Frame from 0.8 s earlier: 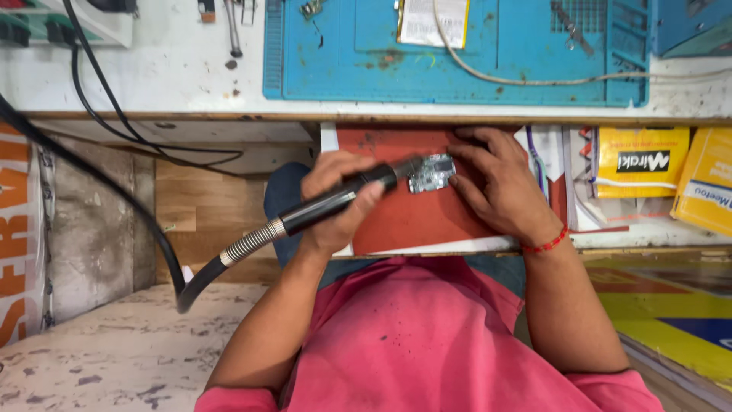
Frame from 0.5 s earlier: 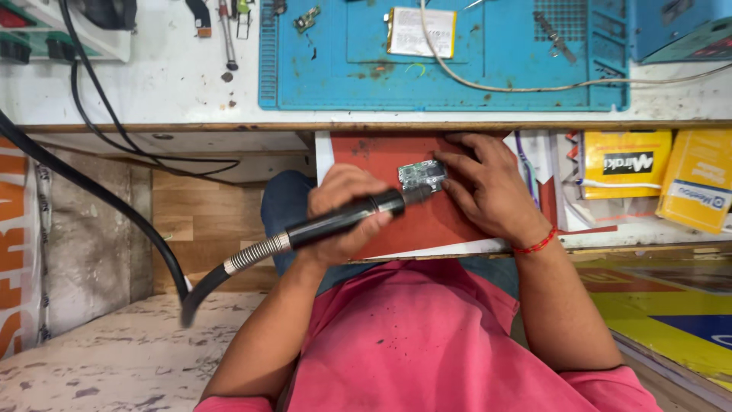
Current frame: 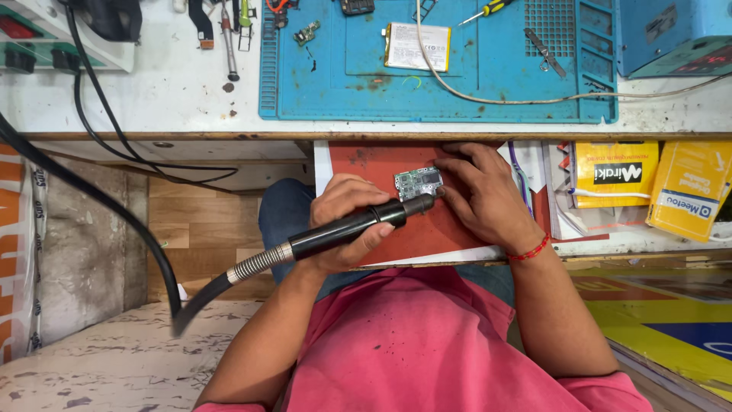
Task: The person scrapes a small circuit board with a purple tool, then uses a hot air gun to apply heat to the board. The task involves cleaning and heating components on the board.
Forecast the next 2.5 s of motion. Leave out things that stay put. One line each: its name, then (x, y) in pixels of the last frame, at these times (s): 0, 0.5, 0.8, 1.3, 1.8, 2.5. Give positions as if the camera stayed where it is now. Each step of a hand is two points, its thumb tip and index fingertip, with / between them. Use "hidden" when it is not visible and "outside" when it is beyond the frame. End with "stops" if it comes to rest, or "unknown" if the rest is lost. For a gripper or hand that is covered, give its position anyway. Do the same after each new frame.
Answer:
black hot air gun: (341, 232) (330, 228) (327, 218) (325, 217) (333, 220) (337, 225)
left hand: (389, 219)/(380, 193) (375, 211)/(370, 192) (372, 204)/(366, 182) (369, 201)/(361, 179) (380, 207)/(369, 185) (384, 215)/(374, 190)

